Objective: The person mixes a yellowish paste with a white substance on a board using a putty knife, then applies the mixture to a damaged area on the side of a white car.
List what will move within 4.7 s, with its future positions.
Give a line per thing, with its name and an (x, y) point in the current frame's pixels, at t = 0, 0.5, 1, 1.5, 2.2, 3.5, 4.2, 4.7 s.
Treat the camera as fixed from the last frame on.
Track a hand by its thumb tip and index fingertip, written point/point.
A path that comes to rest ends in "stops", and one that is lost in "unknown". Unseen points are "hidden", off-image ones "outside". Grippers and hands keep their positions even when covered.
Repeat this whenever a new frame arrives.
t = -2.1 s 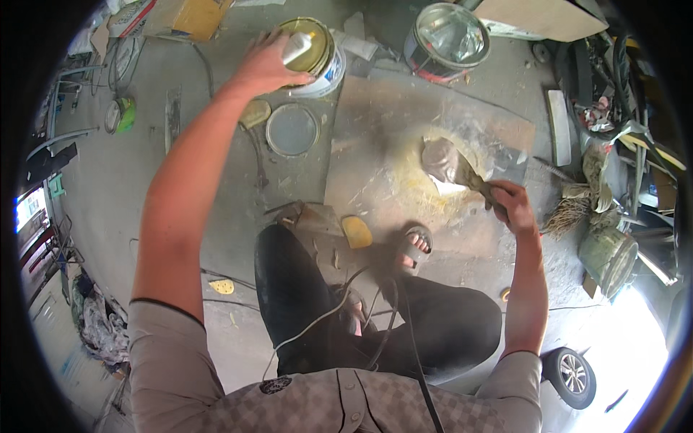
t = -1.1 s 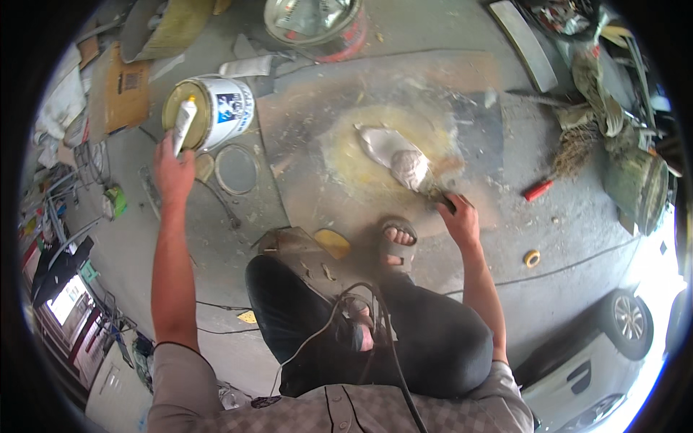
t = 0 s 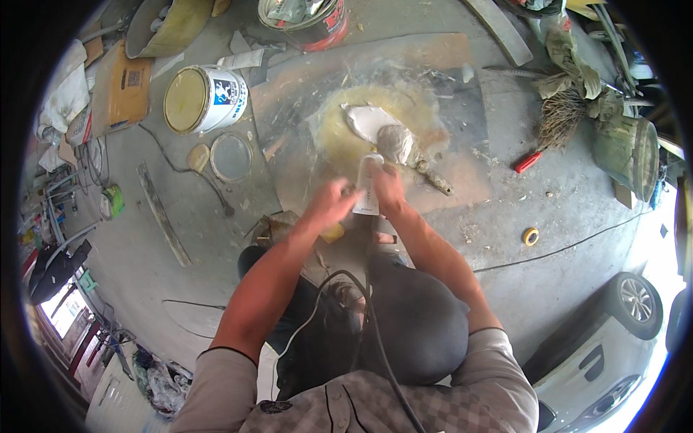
white hardener tube: (368, 186) (355, 193) (356, 188) (358, 189) (233, 141) (183, 105) stops
putty knife with handle: (422, 167) (422, 167) (422, 167) (422, 167) (421, 166) (395, 134) (373, 144) (373, 178)
wide flat scraper blade: (277, 226) (277, 226) (277, 226) (277, 226) (277, 226) (277, 226) (295, 226) (350, 186)
left hand: (360, 195)/(357, 195) (356, 166)/(354, 159) (357, 163)/(356, 160) (357, 162)/(354, 164) (230, 116)/(233, 107) (268, 247)/(264, 237) (292, 232)/(283, 216) (327, 189)/(338, 188)
right hand: (368, 164)/(363, 174) (367, 167)/(366, 167) (367, 165)/(369, 171) (366, 165)/(369, 172) (430, 181)/(438, 168) (404, 164)/(398, 144) (410, 158)/(388, 138) (373, 185)/(379, 156)

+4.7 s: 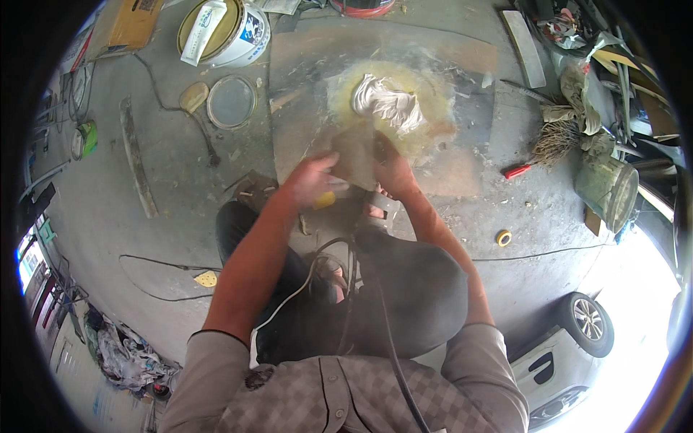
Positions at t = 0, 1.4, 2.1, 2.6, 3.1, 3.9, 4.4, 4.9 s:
putty knife with handle: (381, 152) (366, 151) (370, 144) (371, 148) (373, 128) (313, 115) (309, 106) (311, 107)
wide flat scraper blade: (355, 155) (400, 121) (394, 127) (415, 110) (408, 122) (394, 105) (386, 105) (386, 115)
left hand: (332, 153)/(340, 155) (354, 155)/(369, 169) (380, 165)/(374, 165) (372, 181)/(369, 173) (359, 147)/(360, 127) (296, 133)/(300, 129) (307, 133)/(309, 129) (306, 134)/(308, 129)
right hand: (376, 158)/(385, 132) (415, 115)/(410, 121) (387, 157)/(385, 149) (428, 102)/(428, 108) (425, 134)/(422, 132) (393, 118)/(395, 117) (392, 118)/(393, 120) (385, 134)/(388, 135)

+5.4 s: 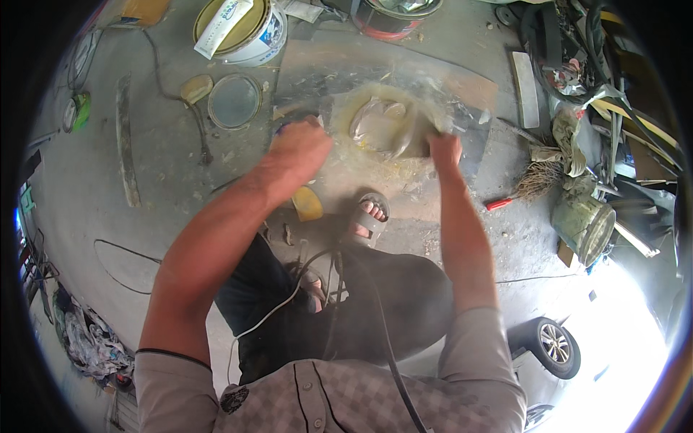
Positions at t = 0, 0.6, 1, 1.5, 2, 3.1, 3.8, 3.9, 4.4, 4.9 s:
wide flat scraper blade: (423, 135) (415, 158) (389, 135) (390, 129) (380, 148) (419, 160) (392, 123) (391, 128) (384, 147) (435, 131)
right hand: (427, 135)/(432, 140) (404, 148)/(414, 143) (393, 142)/(391, 142) (391, 141)/(387, 137) (375, 165)/(376, 164) (421, 150)/(429, 150) (391, 140)/(389, 139) (391, 140)/(388, 139) (377, 161)/(377, 154) (433, 142)/(438, 147)

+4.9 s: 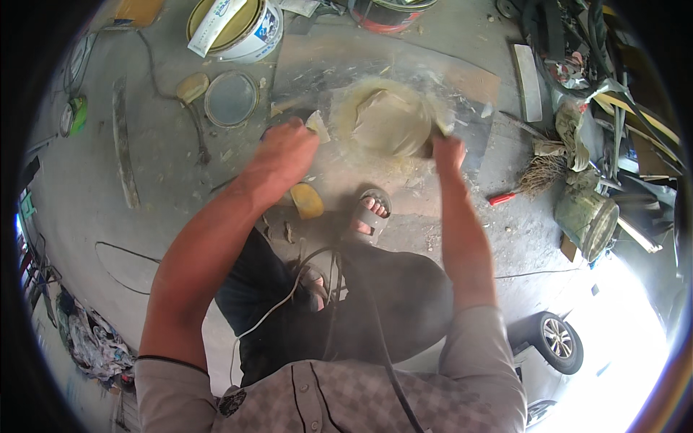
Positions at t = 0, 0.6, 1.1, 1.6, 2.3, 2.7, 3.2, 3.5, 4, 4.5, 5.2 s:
putty knife with handle: (315, 127) (317, 127) (315, 128) (319, 138) (371, 160) (377, 132) (320, 138) stops
wide flat scraper blade: (436, 126) (402, 125) (403, 113) (403, 121) (406, 150) (416, 148) (405, 155) (400, 121) (404, 164) (392, 137) (387, 75)
left hand: (297, 149)/(299, 144) (302, 147)/(303, 144) (296, 147)/(299, 144) (303, 158)/(303, 152) (354, 179)/(353, 164) (362, 153)/(365, 133) (296, 153)/(303, 144) (296, 153)/(305, 144) (298, 154)/(305, 143) (298, 155)/(305, 147) (295, 163)/(300, 150)
right hand: (435, 136)/(440, 141) (419, 130)/(414, 125) (417, 127)/(419, 125) (412, 135)/(409, 132) (418, 150)/(413, 152) (413, 157)/(413, 158) (413, 162)/(409, 165) (415, 125)/(419, 128) (417, 171)/(413, 172) (383, 154)/(384, 148) (397, 76)/(399, 74)

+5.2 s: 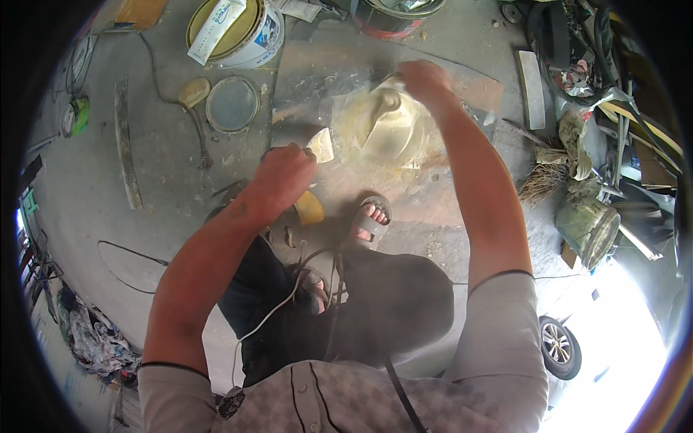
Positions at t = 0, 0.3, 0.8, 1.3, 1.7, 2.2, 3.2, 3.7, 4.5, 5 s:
putty knife with handle: (318, 147) (319, 147) (320, 146) (320, 147) (318, 148) (265, 178) (128, 397) hidden hidden outside
wide flat scraper blade: (390, 81) (372, 108) (396, 134) (399, 157) (380, 171) (453, 166) outside outside outside outside
large stained mixing board: (383, 128) (383, 128) (383, 128) (383, 128) (383, 128) (376, 125) hidden outside outside outside
left hand: (296, 171)/(301, 158) (297, 169)/(300, 161) (301, 166)/(303, 165) (300, 165)/(301, 165) (297, 161)/(297, 162) (252, 202)/(245, 189) (153, 425)/(127, 399) outside unknown
right hand: (399, 82)/(401, 80) (387, 124)/(378, 120) (400, 150)/(398, 150) (397, 170)/(394, 162) (382, 188)/(382, 187) (466, 174)/(468, 172) outside outside outside outside

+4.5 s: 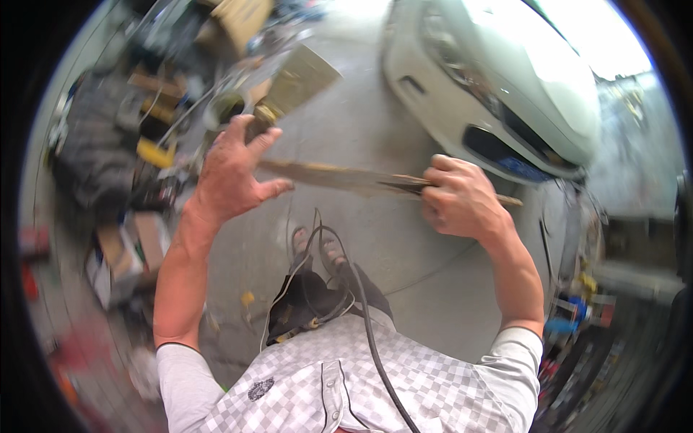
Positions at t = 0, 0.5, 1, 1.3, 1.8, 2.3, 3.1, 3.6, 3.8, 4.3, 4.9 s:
putty knife with handle: (287, 92) (419, 162) hidden hidden hidden hidden hidden hidden hidden hidden hidden
wide flat scraper blade: (403, 186) (448, 193) (455, 261) (465, 196) (449, 193) (479, 325) (595, 315) (625, 242) (621, 216) (626, 167) (620, 117)
large stained mixing board: (374, 182) (410, 192) (270, 132) (251, 123) (279, 95) (372, 27) (611, 191) (620, 226) (620, 210) (626, 165) (608, 111)
left hand: (281, 170)/(280, 131) (379, 172)/(387, 166) (220, 126)/(229, 121) (212, 117)/(215, 111) (247, 83)/(248, 78) outside (600, 161)/(600, 170) (621, 212)/(620, 211) (621, 202)/(620, 200) (628, 166)/(627, 163) (611, 106)/(612, 108)
right hand: (432, 202)/(440, 199) (473, 207)/(477, 208) (464, 270)/(462, 265) (475, 212)/(477, 201) (458, 205)/(464, 200) (477, 339)/(482, 334) (596, 324)/(598, 320) (627, 247)/(627, 243) (623, 224)/(621, 220) (627, 174)/(626, 170) (622, 119)/(621, 116)

